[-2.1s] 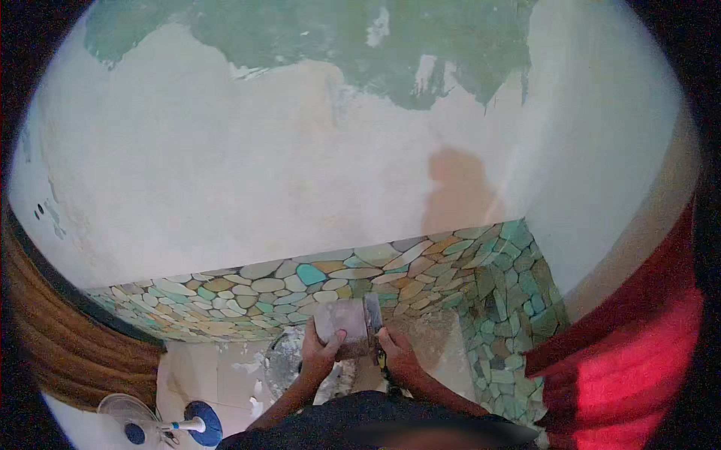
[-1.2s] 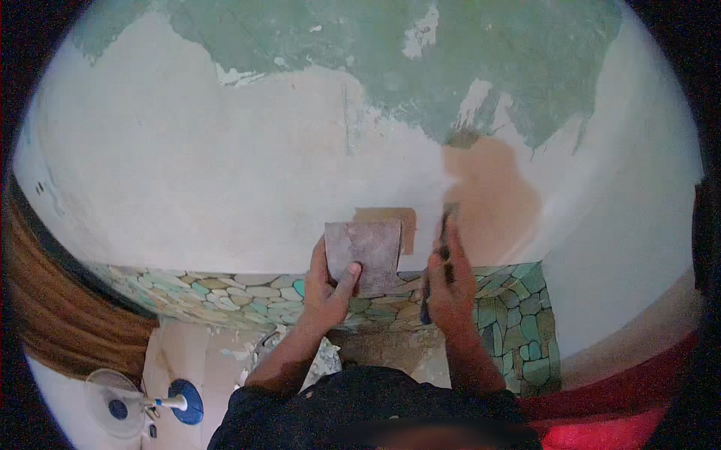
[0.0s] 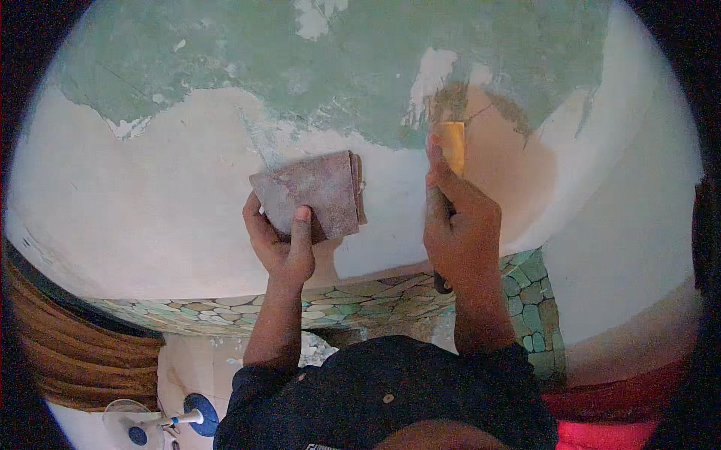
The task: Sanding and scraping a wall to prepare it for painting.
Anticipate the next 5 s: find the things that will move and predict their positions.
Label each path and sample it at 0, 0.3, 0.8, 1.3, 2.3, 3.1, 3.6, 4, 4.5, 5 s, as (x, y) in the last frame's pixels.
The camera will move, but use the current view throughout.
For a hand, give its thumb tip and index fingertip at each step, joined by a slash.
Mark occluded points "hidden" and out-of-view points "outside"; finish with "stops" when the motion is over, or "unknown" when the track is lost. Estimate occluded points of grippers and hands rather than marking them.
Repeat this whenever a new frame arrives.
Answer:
folded sandpaper: (310, 197) (309, 196) (311, 196) (309, 197) (312, 198) (312, 198) (307, 196) (293, 196) stops
metal scraper with black handle: (446, 180) (443, 186) (444, 167) (442, 184) (444, 164) (447, 150) (449, 151) (451, 150) (452, 126) (443, 150)
left hand: (303, 208)/(262, 186) (303, 211)/(261, 189) (308, 211)/(262, 188) (306, 214)/(261, 191) (308, 215)/(266, 190) (307, 214)/(266, 192) (308, 212)/(254, 192) (289, 211)/(245, 187) stops
right hand: (436, 189)/(430, 147) (432, 188)/(428, 147) (433, 172)/(426, 127) (430, 184)/(427, 142) (430, 159)/(430, 115) (431, 137)/(430, 88) (435, 154)/(426, 100) (432, 145)/(426, 97) (437, 129)/(428, 80) (432, 146)/(426, 101)

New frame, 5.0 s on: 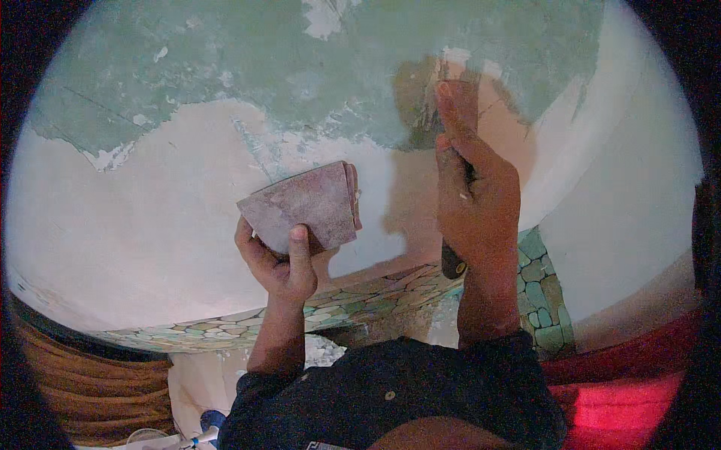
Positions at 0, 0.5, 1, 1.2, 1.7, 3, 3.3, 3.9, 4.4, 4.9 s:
metal scraper with black handle: (458, 152) (468, 133) (467, 159) (470, 137) (462, 158) (471, 146) (477, 147) (479, 127) (480, 144) (481, 122)
right hand: (446, 147)/(438, 101) (458, 130)/(447, 81) (459, 158)/(450, 112) (457, 135)/(448, 85) (453, 160)/(441, 118) (456, 143)/(456, 90) (467, 140)/(459, 95) (464, 127)/(459, 71) (466, 136)/(464, 83) (465, 117)/(461, 69)

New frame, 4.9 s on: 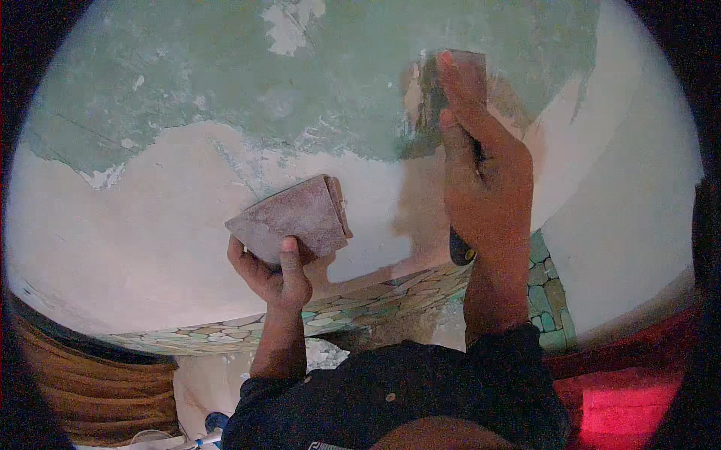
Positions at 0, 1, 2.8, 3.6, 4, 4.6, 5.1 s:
metal scraper with black handle: (464, 127) (469, 148) (435, 150) (440, 158) (446, 143) (462, 148) (429, 200)
right hand: (448, 122)/(441, 72) (458, 149)/(451, 100) (421, 145)/(421, 82) (426, 151)/(427, 94) (429, 135)/(433, 72) (447, 148)/(447, 92) (425, 204)/(419, 167)

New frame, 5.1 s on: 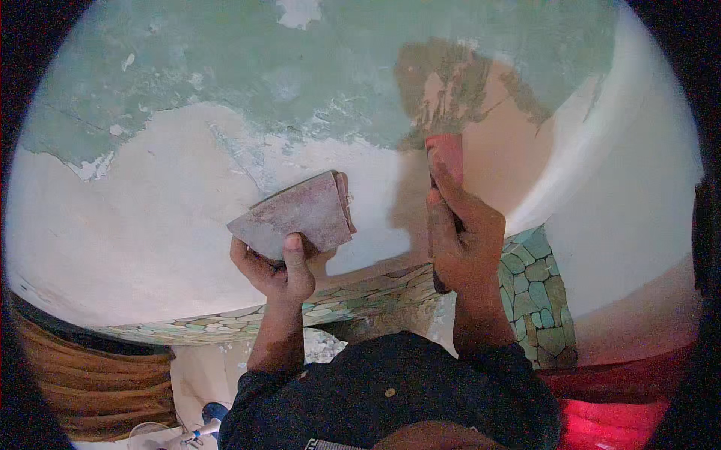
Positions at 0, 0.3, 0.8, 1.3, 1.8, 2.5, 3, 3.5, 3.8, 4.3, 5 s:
metal scraper with black handle: (446, 193) (453, 179) (452, 192) (454, 175) (454, 185) (458, 165) (460, 150) (452, 182) (453, 176) (459, 162) (458, 157)
right hand: (441, 198)/(437, 159) (441, 187)/(437, 142) (445, 188)/(439, 146) (441, 179)/(439, 130) (448, 178)/(443, 127) (442, 167)/(447, 107) (447, 154)/(442, 98) (445, 175)/(438, 127) (443, 173)/(435, 122) (447, 167)/(436, 113) (446, 163)/(438, 107)

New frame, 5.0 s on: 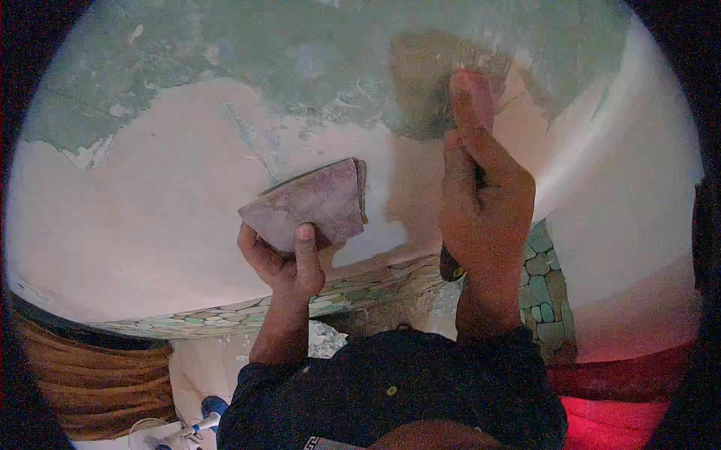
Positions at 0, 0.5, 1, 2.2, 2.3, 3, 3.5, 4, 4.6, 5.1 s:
metal scraper with black handle: (469, 146) (468, 153) (465, 174) (483, 139) (470, 166) (465, 162) (473, 169) (478, 169) stops
right hand: (456, 152)/(449, 95) (456, 152)/(449, 100) (457, 177)/(446, 131) (471, 146)/(459, 89) (467, 161)/(454, 107) (460, 160)/(447, 107) (470, 170)/(466, 121) (471, 168)/(469, 123) (474, 164)/(471, 117) (479, 163)/(474, 115)

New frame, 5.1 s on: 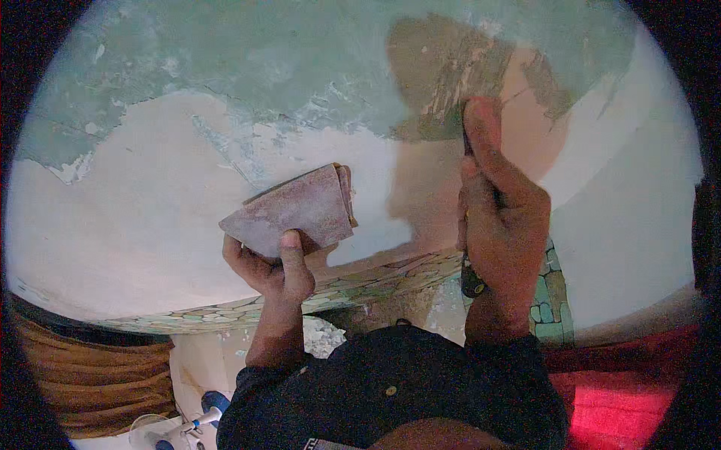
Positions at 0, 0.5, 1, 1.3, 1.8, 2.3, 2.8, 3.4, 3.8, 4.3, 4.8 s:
metal scraper with black handle: (480, 172) (482, 156) (480, 158) (476, 155) (497, 132) (491, 140) (509, 113) (504, 110) (505, 110) (508, 116) (534, 140)
left hand: (291, 235)/(231, 220) (291, 234)/(234, 217) (293, 233)/(237, 215) (298, 237)/(235, 215) (298, 234)/(243, 211) (302, 233)/(246, 209) (300, 235)/(247, 211) (302, 234)/(245, 211) (300, 233)/(243, 210) (300, 233)/(243, 209) (297, 233)/(234, 210)
right hand: (476, 166)/(471, 114) (475, 158)/(474, 102) (467, 157)/(473, 103) (471, 140)/(477, 82) (481, 126)/(488, 63) (487, 121)/(491, 66) (497, 105)/(503, 44) (492, 105)/(489, 47) (492, 103)/(488, 42) (491, 106)/(487, 45) (526, 137)/(536, 96)

